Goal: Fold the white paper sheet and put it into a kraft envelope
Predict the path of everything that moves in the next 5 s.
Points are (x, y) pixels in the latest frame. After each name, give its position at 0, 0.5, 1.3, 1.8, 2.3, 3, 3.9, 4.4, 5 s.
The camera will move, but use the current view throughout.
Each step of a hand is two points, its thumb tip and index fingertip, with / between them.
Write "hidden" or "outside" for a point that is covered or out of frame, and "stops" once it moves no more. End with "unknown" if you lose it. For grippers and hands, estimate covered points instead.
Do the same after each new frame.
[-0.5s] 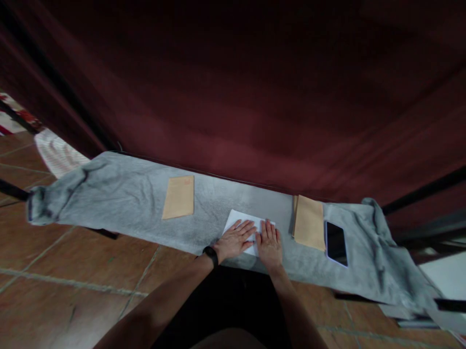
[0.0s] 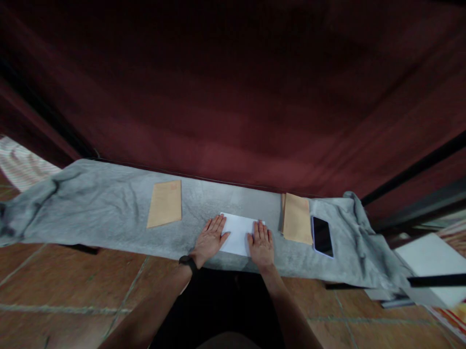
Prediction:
white paper sheet: (239, 236) (242, 235) (245, 235) (230, 231) (234, 233) (234, 234) (234, 233) (232, 231) (243, 229)
left hand: (228, 234)/(226, 219) (230, 238)/(230, 225) (238, 252)/(245, 240) (231, 244)/(226, 240) unknown
right hand: (251, 236)/(256, 223) (264, 241)/(267, 230) (265, 242)/(259, 241) (240, 244)/(237, 232) (244, 246)/(241, 234) (235, 241)/(234, 228) (253, 241)/(253, 229) (252, 244)/(246, 231) (259, 226)/(256, 226)

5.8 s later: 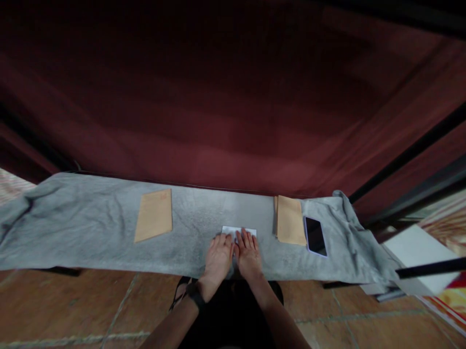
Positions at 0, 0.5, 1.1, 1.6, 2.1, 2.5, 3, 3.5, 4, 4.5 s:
left hand: (231, 245)/(231, 238) (236, 243)/(231, 229) (230, 242)/(226, 229) (229, 243)/(223, 229) (242, 251)/(243, 235) (237, 247)/(232, 232) (228, 236)/(232, 227) (230, 240)/(239, 239) (238, 253)/(242, 240) (235, 250)/(231, 234)
right hand: (237, 247)/(236, 233) (245, 247)/(245, 233) (251, 245)/(254, 232) (247, 248)/(250, 234) (252, 252)/(254, 238) (257, 252)/(257, 238) (244, 256)/(243, 241) (272, 244)/(273, 232) (243, 253)/(242, 240) (251, 253)/(252, 239)

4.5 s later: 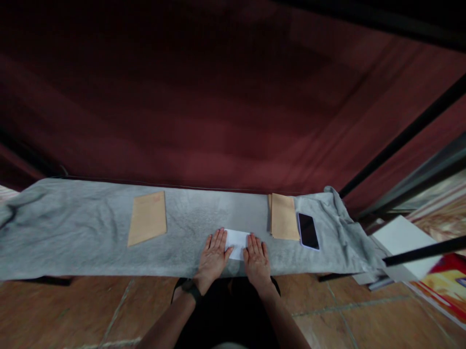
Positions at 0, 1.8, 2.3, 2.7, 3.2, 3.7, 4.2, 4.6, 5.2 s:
white paper sheet: (236, 244) (238, 248) (238, 248) (238, 248) (238, 248) (238, 248) (237, 246) (250, 230) (238, 253)
kraft envelope: (148, 217) (202, 249) (209, 252) (214, 268) (213, 275) (214, 284) (185, 264) stops
right hand: (247, 251)/(248, 237) (225, 258)/(221, 254) (235, 259)/(232, 257) (242, 267)/(236, 264) (242, 274)/(239, 267) (245, 273)/(238, 276) (248, 248)/(252, 244) (260, 238)/(260, 240) (252, 249)/(248, 250)

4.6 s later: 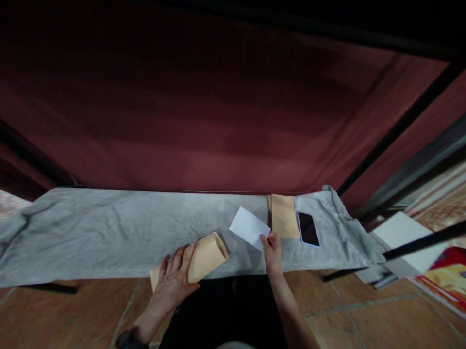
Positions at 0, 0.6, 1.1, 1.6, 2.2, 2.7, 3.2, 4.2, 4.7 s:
white paper sheet: (250, 228) (239, 250) (240, 246) hidden hidden hidden hidden hidden hidden
kraft envelope: (190, 263) (190, 265) (210, 263) (215, 261) (221, 248) (226, 237) (224, 234) stops
left hand: (191, 281)/(192, 247) (190, 284)/(194, 248) (206, 279)/(216, 245) (209, 279)/(220, 245) (200, 272)/(197, 268) (229, 254)/(226, 250) (213, 243)/(213, 229) (228, 258)/(234, 242) (236, 222)/(234, 211)
right hand: (261, 236)/(261, 238) (253, 247)/(250, 249) (238, 253)/(235, 256) unknown

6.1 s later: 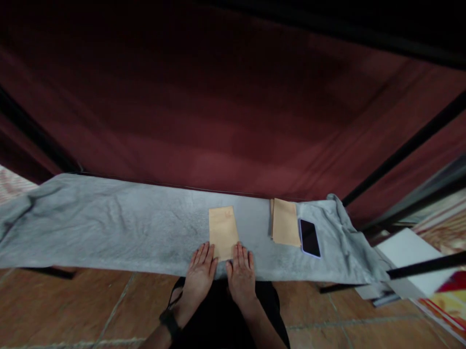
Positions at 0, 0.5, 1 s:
kraft envelope: (224, 233) (229, 225) (234, 234)
left hand: (215, 263)/(215, 247) (230, 245)/(224, 227) (238, 254)/(241, 245)
right hand: (229, 263)/(235, 246) (233, 251)/(233, 243) (241, 253)/(228, 274)

